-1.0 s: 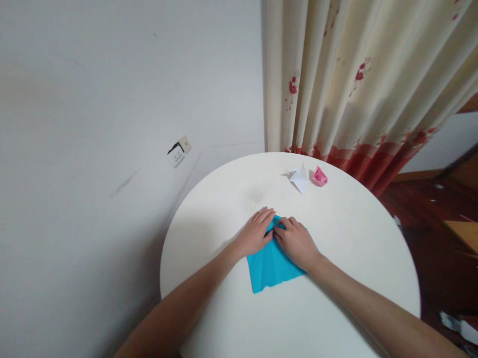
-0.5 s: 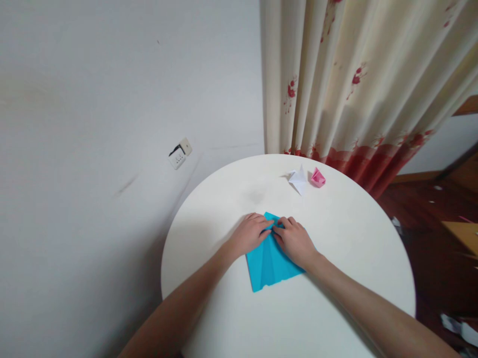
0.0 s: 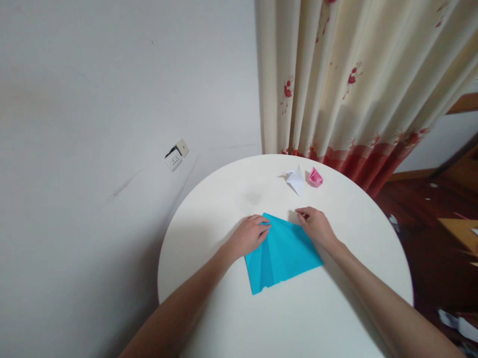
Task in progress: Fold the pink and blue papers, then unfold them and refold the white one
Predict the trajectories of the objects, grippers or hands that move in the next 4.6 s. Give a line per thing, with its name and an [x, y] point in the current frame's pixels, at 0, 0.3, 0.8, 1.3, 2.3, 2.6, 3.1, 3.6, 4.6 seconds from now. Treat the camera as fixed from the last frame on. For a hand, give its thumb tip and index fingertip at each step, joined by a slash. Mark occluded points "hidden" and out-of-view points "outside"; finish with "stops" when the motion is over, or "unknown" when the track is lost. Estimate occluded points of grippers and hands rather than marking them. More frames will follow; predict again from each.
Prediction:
blue folded paper: [278, 255] [278, 254] [278, 254] [274, 256] [272, 260] [271, 260] stops
left hand: [270, 232]/[273, 229] [270, 233]/[274, 229] [270, 233]/[274, 229] [268, 233]/[273, 232] [262, 230]/[271, 221] [261, 229]/[268, 216] [264, 226]/[267, 216] [265, 229]/[270, 218] [268, 240]/[272, 239]
right hand: [298, 215]/[294, 213] [297, 215]/[293, 219] [293, 214]/[293, 225] [283, 224]/[275, 234] [275, 234]/[268, 221] [270, 247]/[268, 224] stops

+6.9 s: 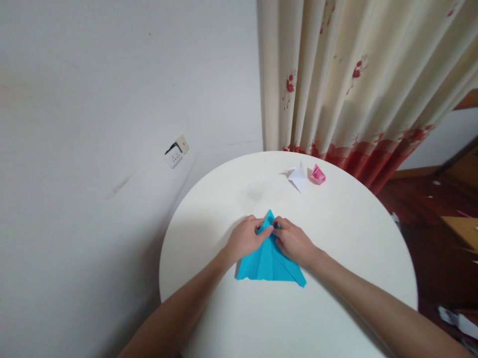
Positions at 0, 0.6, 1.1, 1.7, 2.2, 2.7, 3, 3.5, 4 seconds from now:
blue folded paper: [270, 255] [272, 256] [272, 256] [277, 257] stops
left hand: [270, 227]/[267, 230] [268, 231]/[273, 218] [269, 235]/[275, 219] [270, 250]/[273, 224] [277, 245]/[276, 226] [266, 228]/[273, 215] [267, 229]/[275, 217] [267, 231]/[276, 220] [269, 232]/[273, 216]
right hand: [277, 237]/[270, 235] [278, 235]/[272, 237] [275, 240]/[270, 232] [278, 239]/[269, 226] stops

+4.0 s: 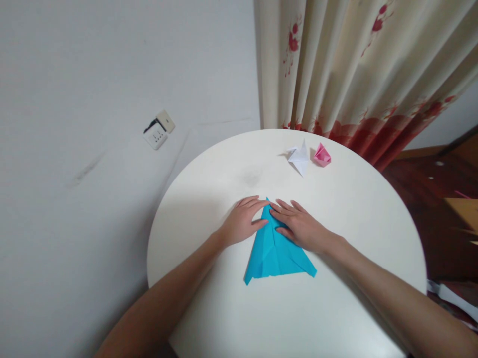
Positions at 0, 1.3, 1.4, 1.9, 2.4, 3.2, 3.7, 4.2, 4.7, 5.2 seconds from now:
blue folded paper: [275, 249] [284, 250] [285, 250] [285, 251] [285, 254] [284, 255] [275, 260] [274, 263] [271, 267] [271, 278]
left hand: [267, 221]/[272, 204] [269, 223]/[273, 210] [270, 225]/[273, 211] [274, 230]/[275, 212] [278, 239]/[276, 214] [276, 281]/[274, 224] [268, 221]/[267, 207] [270, 220]/[267, 209] [274, 220]/[273, 219] [273, 219]/[274, 225]
right hand: [278, 229]/[268, 211] [276, 232]/[268, 216] [276, 232]/[268, 215] [277, 232]/[267, 214] [277, 246]/[267, 211] [279, 248]/[269, 213] [271, 250]/[269, 221] [271, 249]/[267, 227] [277, 212]/[277, 214] [274, 223]/[277, 231]

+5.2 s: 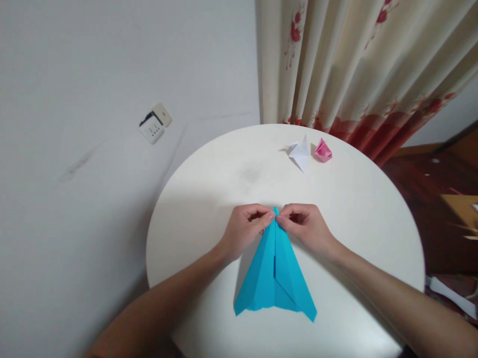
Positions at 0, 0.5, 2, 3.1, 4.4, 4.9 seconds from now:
blue folded paper: [274, 273] [273, 278] [284, 284] [288, 289] [273, 246] [280, 254]
left hand: [276, 215]/[276, 220] [275, 217]/[270, 225] [275, 215]/[276, 220] [267, 204]/[265, 215] [270, 209]/[267, 218] [270, 205]/[274, 215]
right hand: [276, 219]/[279, 227] [275, 220]/[276, 227] [272, 221]/[272, 231] [269, 226]/[274, 236] [276, 218]/[269, 212] [273, 220]/[264, 208]

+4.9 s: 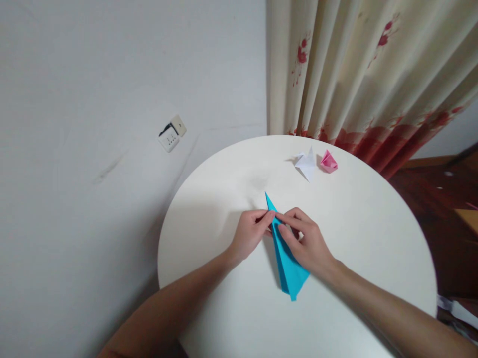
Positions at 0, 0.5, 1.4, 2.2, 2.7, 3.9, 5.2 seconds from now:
blue folded paper: [287, 260] [289, 262] [298, 266] [291, 268] [290, 270] [294, 265] [290, 248]
left hand: [278, 212]/[281, 222] [271, 208]/[277, 210] [271, 207]/[278, 208] [265, 207]/[274, 209] [266, 209]/[272, 210] [281, 216]/[284, 223] [291, 232]/[290, 240]
right hand: [280, 226]/[272, 215] [275, 232]/[283, 240] [282, 227]/[284, 239] [276, 237]/[282, 248] [275, 239]/[284, 249] [273, 235]/[279, 239] [288, 215]/[287, 223]

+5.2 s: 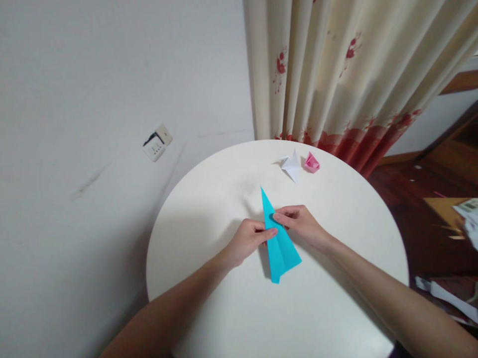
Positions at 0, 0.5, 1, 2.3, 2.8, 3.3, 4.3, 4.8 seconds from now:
blue folded paper: [278, 246] [281, 251] [274, 245] [270, 249] [284, 274] [253, 236] [280, 269] [278, 257]
left hand: [279, 230]/[278, 239] [281, 232]/[278, 248] [275, 224]/[270, 239] [255, 206]/[259, 210] [269, 218]/[274, 231] [238, 196]/[242, 199] [247, 201]/[252, 204] [271, 219]/[271, 225]
right hand: [274, 215]/[275, 223] [273, 217]/[281, 226] [271, 217]/[276, 226] [264, 232]/[272, 241] [268, 222]/[271, 234] [265, 240]/[278, 253] [266, 237]/[283, 246] [269, 220]/[272, 230]

